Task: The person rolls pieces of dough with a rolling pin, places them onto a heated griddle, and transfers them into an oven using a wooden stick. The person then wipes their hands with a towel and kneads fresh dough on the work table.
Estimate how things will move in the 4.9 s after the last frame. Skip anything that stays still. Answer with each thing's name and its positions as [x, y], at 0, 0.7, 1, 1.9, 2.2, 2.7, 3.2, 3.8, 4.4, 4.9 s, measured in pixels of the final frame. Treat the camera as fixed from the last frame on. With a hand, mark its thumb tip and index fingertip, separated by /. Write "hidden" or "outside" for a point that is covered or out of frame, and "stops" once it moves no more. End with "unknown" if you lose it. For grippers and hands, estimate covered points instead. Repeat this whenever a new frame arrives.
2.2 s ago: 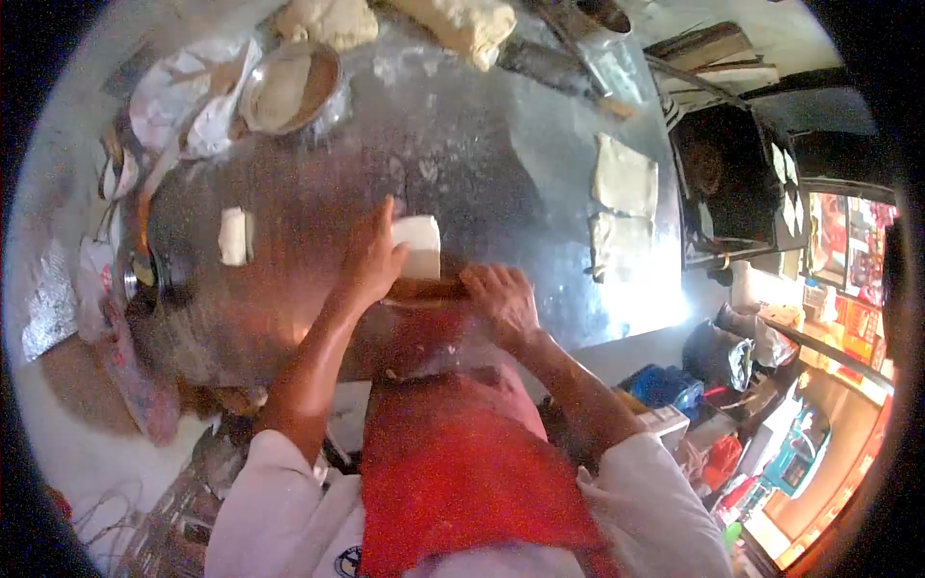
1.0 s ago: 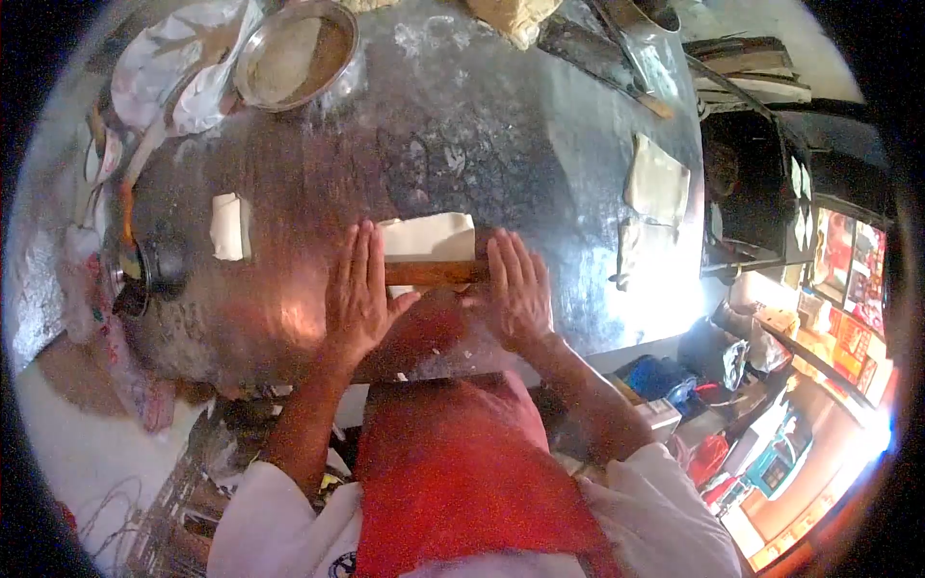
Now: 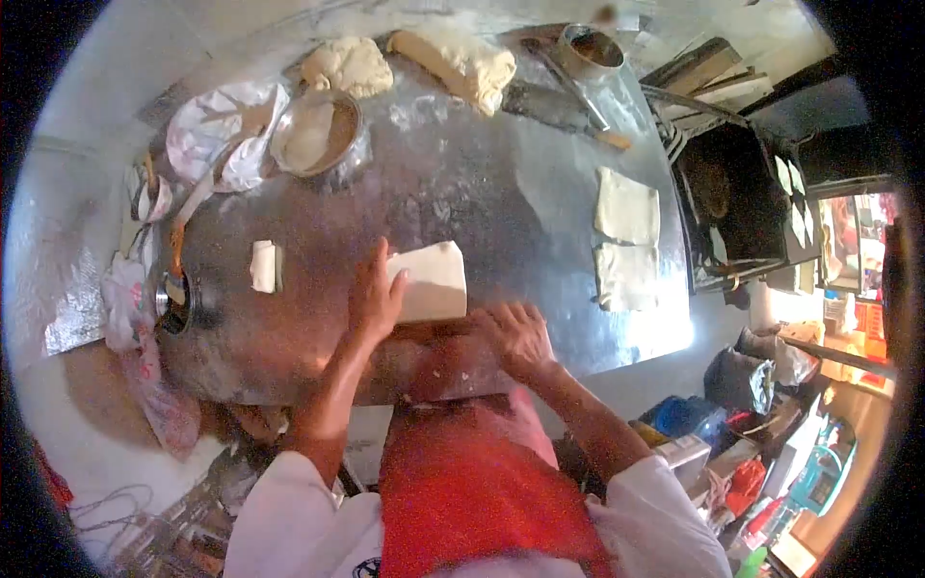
wooden rolling pin: [451, 327] [466, 355] [422, 297] [416, 344] [503, 332] [548, 369] [486, 315] [474, 300] [504, 296] [464, 300]
square piece of raw dough: [428, 282] [398, 292] [398, 292] [398, 292] [398, 298] [456, 285] [526, 203] stops
folded piece of raw dough: [264, 266] [264, 266] [264, 266] [264, 266] [264, 266] [264, 266] [268, 267] [295, 280] [415, 305] [404, 298]
left hand: [407, 279]/[383, 244] [335, 330]/[332, 322] [391, 259]/[377, 224] [408, 370]/[383, 319] [379, 254]/[369, 231] [473, 250]/[468, 243] [252, 240]/[235, 232] [299, 284]/[295, 259] [424, 313]/[406, 282] [378, 246]/[372, 222]
right hand: [492, 331]/[480, 309] [506, 367]/[503, 344] [441, 308]/[454, 264] [455, 351]/[445, 314] [543, 354]/[539, 333] [569, 398]/[574, 374] [518, 351]/[522, 317] [504, 331]/[506, 302] [537, 333]/[543, 309] [517, 329]/[516, 300]

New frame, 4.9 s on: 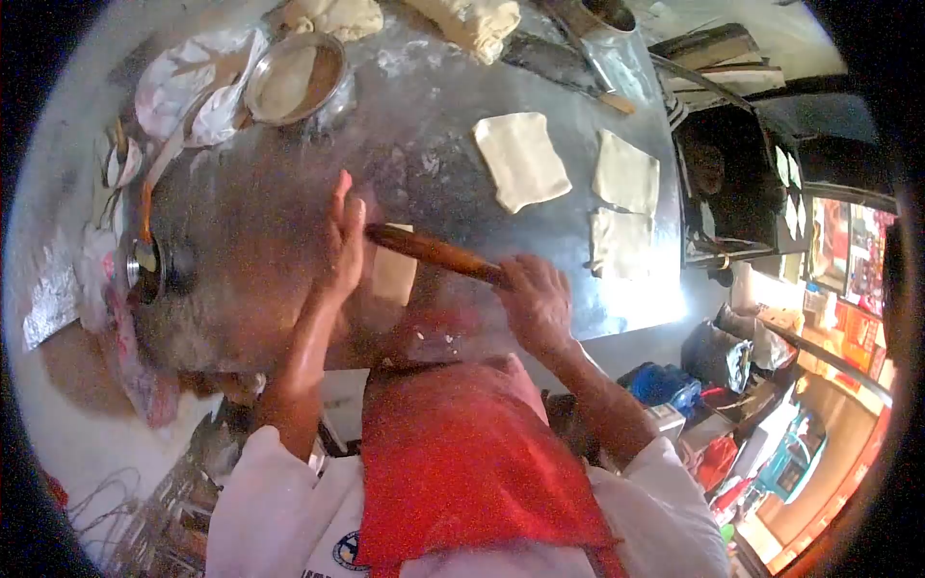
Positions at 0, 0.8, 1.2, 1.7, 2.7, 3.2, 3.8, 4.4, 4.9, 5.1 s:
wooden rolling pin: [451, 259] [412, 287] [418, 195] [421, 90] [421, 90] [420, 87] [469, 249] [406, 271] [411, 287] [418, 311]
folded piece of raw dough: [392, 266] [392, 266] [392, 266] [398, 234] [407, 260] [403, 256] [399, 250] stops
left hand: [361, 202]/[354, 174] [399, 264]/[374, 211] [384, 324]/[379, 302] [384, 258]/[379, 248] [422, 240]/[416, 208] [449, 283]/[457, 226] [403, 227]/[378, 185] [400, 290]/[372, 229] [394, 290]/[374, 244] [382, 226]/[382, 208]
right hand: [507, 293]/[508, 262] [441, 295]/[438, 269] [449, 251]/[457, 215] [404, 277]/[428, 235] [462, 199]/[463, 179] [436, 136]/[446, 100] [508, 288]/[514, 258] [427, 294]/[450, 247] [439, 309]/[443, 275] [470, 314]/[463, 286]

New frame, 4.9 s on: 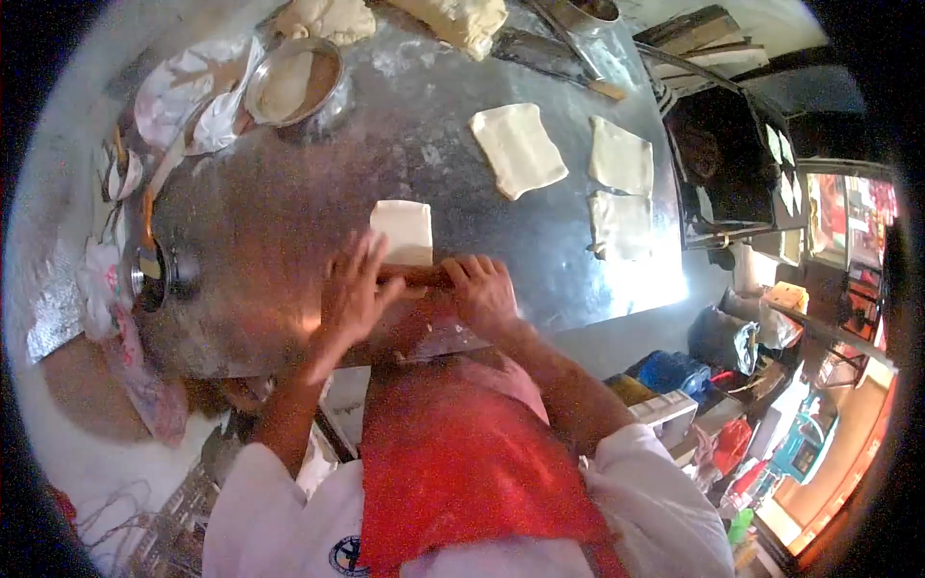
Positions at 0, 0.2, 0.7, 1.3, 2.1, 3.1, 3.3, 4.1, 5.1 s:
wooden rolling pin: [418, 276] [425, 300] [449, 302] [402, 250] [408, 236] [457, 309] [450, 321] [388, 298] [425, 101]
folded piece of raw dough: [402, 236] [400, 247] [387, 238] [400, 238] [400, 238] [384, 240] [374, 245] [374, 245] [367, 254]
left hand: [401, 281]/[378, 237] [385, 221]/[384, 204] [424, 261]/[414, 235] [383, 267]/[352, 219] [391, 233]/[368, 181] [316, 272]/[322, 263] [283, 288]/[281, 278] [374, 369]/[361, 326] [331, 284]/[305, 257]
right hand: [446, 298]/[448, 263] [477, 301]/[469, 273] [486, 312]/[479, 282] [427, 259]/[450, 209] [433, 219]/[442, 176] [495, 328]/[494, 296] [488, 348]/[488, 313] [432, 331]/[427, 293] [377, 209]/[365, 181]

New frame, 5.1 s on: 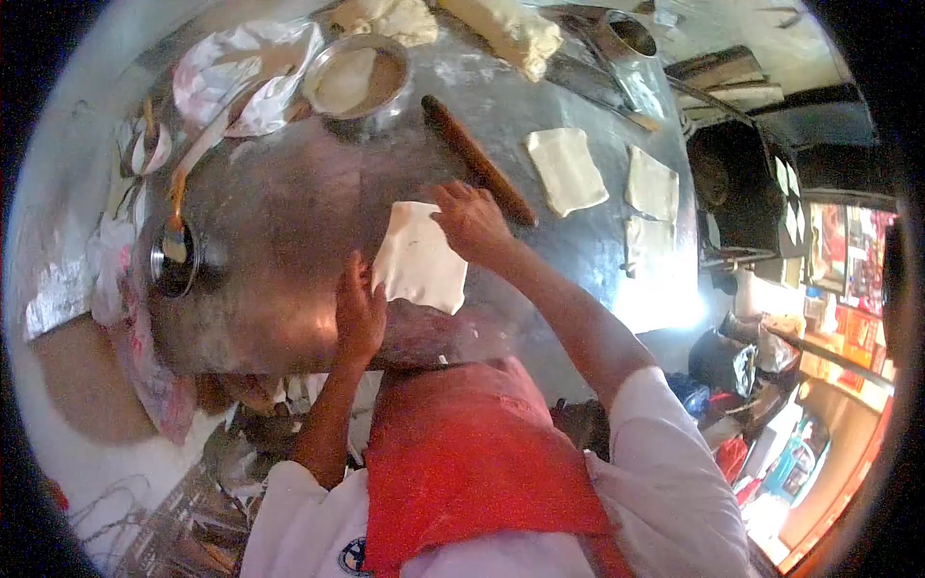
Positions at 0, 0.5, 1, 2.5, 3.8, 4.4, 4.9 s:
folded piece of raw dough: [422, 257] [429, 266] [487, 308] [564, 264] stops
bamboo tongs: hidden hidden hidden hidden [739, 273] [731, 275] [797, 296]
left hand: [382, 284]/[356, 254] [393, 285]/[382, 282] [449, 301]/[467, 281] [595, 329]/[611, 274] [670, 257]/[667, 214] [722, 268]/[732, 257] [791, 297]/[792, 292]
right hand: [439, 214]/[431, 185] [418, 226]/[423, 214] [552, 273]/[533, 271] [612, 428]/[601, 433] [701, 382]/[691, 387] [734, 372]/[725, 375] [768, 348]/[759, 345]

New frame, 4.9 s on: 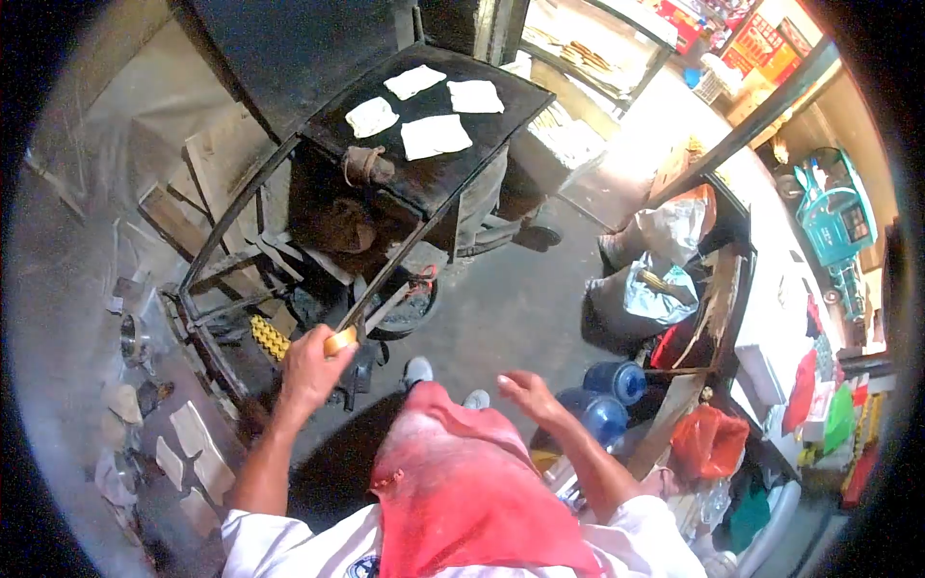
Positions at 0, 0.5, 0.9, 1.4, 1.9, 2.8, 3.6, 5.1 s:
bamboo tongs: [341, 341] [494, 185] [512, 136] [476, 109] [515, 139] [406, 101] [411, 119] [523, 114]
large square flatbread: [435, 136] [435, 136] [435, 136] [424, 119] [400, 171] [428, 134] stops
speckled square flatbread: [371, 117] [371, 117] [371, 117] [371, 117] [371, 117] [370, 116] [387, 95] [382, 104]
rectangular flatbread: [415, 81] [415, 81] [415, 81] [415, 81] [415, 81] [415, 81] [383, 82] [398, 78]
left hand: [347, 347]/[331, 346] [478, 256]/[477, 238] [406, 140]/[408, 149] [398, 121]/[399, 144] [392, 149]/[392, 154] [351, 110]/[350, 125] [382, 83]/[381, 75] [395, 125]/[384, 108]
right hand: [501, 379]/[499, 376] [496, 198]/[484, 211] [523, 139]/[527, 159] [497, 115]/[491, 122] [524, 143]/[523, 158] [418, 108]/[423, 119] [434, 130]/[436, 124] [524, 119]/[532, 132]

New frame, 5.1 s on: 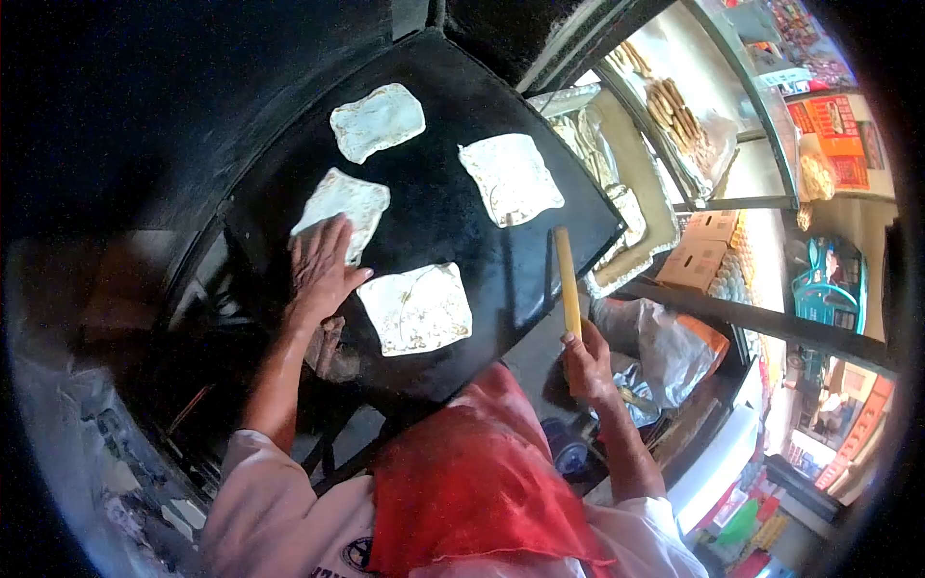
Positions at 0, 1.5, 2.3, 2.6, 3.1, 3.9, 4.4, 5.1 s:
bamboo tongs: [571, 303] [544, 362] [569, 452] [553, 430] [492, 502] [458, 473] [392, 446] [449, 378]
large square flatbread: [416, 309] [416, 309] [416, 309] [416, 309] [416, 309] [343, 392] [264, 472] [267, 478]
speckled square flatbread: [343, 214] [309, 221] [309, 221] [309, 221] [309, 221] [247, 320] [189, 417] [200, 428]
rectangular flatbread: [377, 121] [377, 121] [377, 121] [377, 121] [377, 121] [302, 217] [207, 336] [213, 349]
white square flatbread: [510, 179] [510, 179] [510, 179] [510, 179] [510, 179] [424, 234] [296, 356] [407, 345]
black metal griddle plate: [426, 220] [426, 220] [426, 220] [426, 220] [426, 220] [338, 319] [258, 411] [260, 416]
brown rag: [331, 348] [331, 348] [331, 348] [331, 348] [319, 341] [278, 396] [218, 455] hidden
left hand: [364, 269]/[346, 225] [366, 318]/[346, 280] [403, 519]/[397, 510] [393, 492]/[390, 472] [342, 367]/[329, 338] [297, 413]/[285, 410] [232, 452]/[227, 449] [391, 387]/[379, 371]
right hand: [568, 334]/[569, 323] [546, 409]/[550, 381] [571, 476]/[574, 466] [556, 449]/[557, 453] [483, 520]/[484, 519] [450, 504]/[457, 486] [409, 489]/[417, 466] [476, 398]/[491, 376]

